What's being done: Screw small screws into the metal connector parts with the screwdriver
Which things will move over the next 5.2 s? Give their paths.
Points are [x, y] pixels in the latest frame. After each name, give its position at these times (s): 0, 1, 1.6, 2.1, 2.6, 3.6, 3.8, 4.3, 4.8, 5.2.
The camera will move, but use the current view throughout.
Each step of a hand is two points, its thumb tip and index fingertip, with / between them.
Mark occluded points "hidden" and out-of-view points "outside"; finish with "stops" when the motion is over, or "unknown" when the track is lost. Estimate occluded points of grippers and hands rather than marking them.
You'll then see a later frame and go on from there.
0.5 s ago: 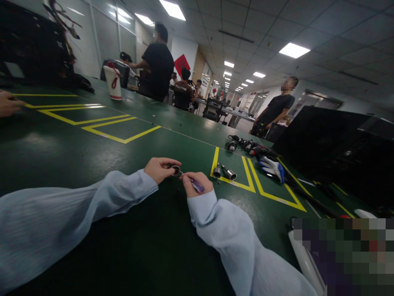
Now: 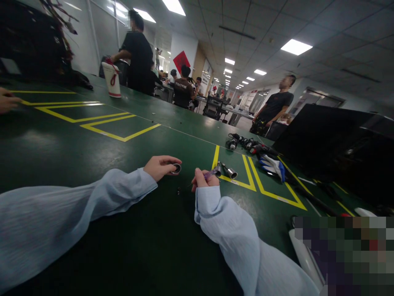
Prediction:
cylindrical metal connector: [177, 169] [177, 167] [179, 167] [179, 168] [180, 168] [173, 179] stops
purple-handled screwdriver: [205, 176] [201, 176] [196, 180] [198, 179] [198, 179] [204, 176] [203, 177] [201, 180] [201, 175] [199, 183]
left hand: [180, 168]/[181, 163] [178, 170]/[179, 161] [179, 168]/[181, 162] [180, 170]/[183, 162] [181, 170]/[183, 162] [174, 183]/[177, 172] [175, 184]/[177, 172] [177, 184]/[177, 172] [174, 182]/[172, 170] [174, 179]/[173, 170]
right hand: [196, 168]/[193, 183] [193, 167]/[189, 180] [187, 172]/[182, 174] [188, 172]/[183, 176] [189, 172]/[183, 174] [194, 166]/[189, 177] [191, 169]/[187, 181] [187, 171]/[184, 184] [189, 167]/[184, 178] [187, 174]/[180, 184]

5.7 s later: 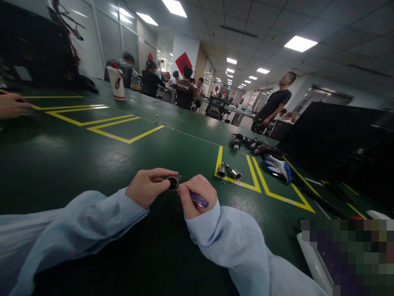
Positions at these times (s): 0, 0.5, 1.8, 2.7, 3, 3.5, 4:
purple-handled screwdriver: [194, 197] [192, 201] [208, 178] [213, 173] [208, 182] [196, 196] [192, 205]
right hand: [182, 188]/[177, 197] [179, 191]/[175, 200] [198, 173]/[196, 184] [212, 162]/[207, 172] [197, 171]/[192, 184] [184, 186]/[181, 195] [177, 195]/[177, 202]

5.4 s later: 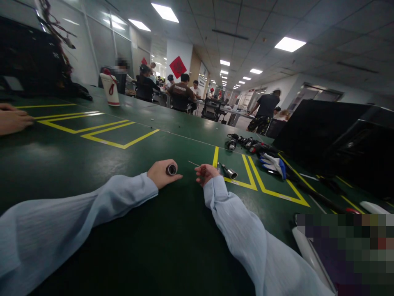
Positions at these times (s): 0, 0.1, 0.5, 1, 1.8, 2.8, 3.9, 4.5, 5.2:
cylindrical metal connector: [172, 169] [169, 167] [170, 174] [169, 175] [170, 176] [170, 178] [170, 177] stops
purple-handled screwdriver: [202, 168] [200, 170] [196, 185] [191, 182] stops
left hand: [182, 177]/[174, 172] [181, 174]/[173, 171] [178, 176]/[173, 178] stops
right hand: [204, 164]/[202, 167] [204, 163]/[198, 170] [186, 177]/[181, 183] [188, 177]/[184, 181] [188, 179]/[184, 182] [186, 181]/[185, 182] [187, 180]/[184, 184] stops

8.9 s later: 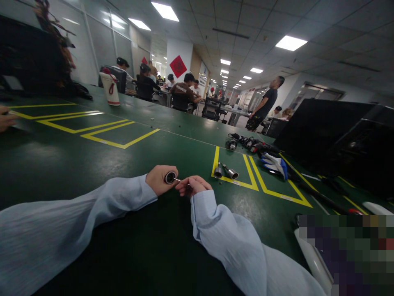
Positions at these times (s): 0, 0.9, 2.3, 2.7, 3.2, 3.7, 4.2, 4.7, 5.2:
cylindrical metal connector: [171, 178] [172, 181] [171, 183] [172, 184] [171, 182] [170, 181] [173, 190] [172, 193] [180, 202]
purple-handled screwdriver: [190, 186] [191, 186] [194, 186] [194, 188] [194, 186] [194, 185] [202, 181] [204, 175] [204, 175]
left hand: [178, 181]/[174, 182] [180, 184]/[175, 186] [182, 189]/[176, 189] [182, 189]/[176, 189] [182, 190]/[177, 188] [184, 191]/[176, 187] [184, 194]/[179, 196] [190, 228]/[184, 228] [197, 244]/[193, 239]
right hand: [186, 179]/[184, 183] [188, 177]/[184, 185] [193, 173]/[187, 185] [193, 174]/[186, 186] [192, 173]/[187, 185] [195, 174]/[188, 184] [205, 170]/[202, 181] [208, 167]/[206, 175] [207, 167]/[205, 175]

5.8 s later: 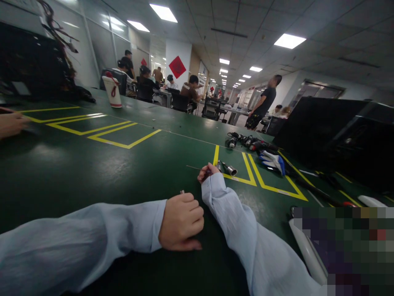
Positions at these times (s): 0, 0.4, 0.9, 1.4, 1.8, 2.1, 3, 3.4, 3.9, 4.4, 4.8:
cylindrical metal connector: [182, 192] [182, 192] [183, 191] [183, 190] [185, 186] [185, 187] [185, 194] [191, 193] stops
purple-handled screwdriver: [206, 170] [211, 177] [220, 188] [221, 197] [232, 212] [232, 223] [221, 224] [224, 223] [225, 208] [218, 207] [215, 206]
left hand: [202, 246]/[198, 226] [193, 200]/[189, 205] [195, 198]/[190, 204] [190, 195]/[190, 192] [195, 193]/[191, 185] [193, 196]/[191, 181] [193, 208]/[193, 187] [196, 205]/[197, 184] [195, 200]/[198, 183] [196, 198]/[197, 183] [193, 196]/[196, 184]

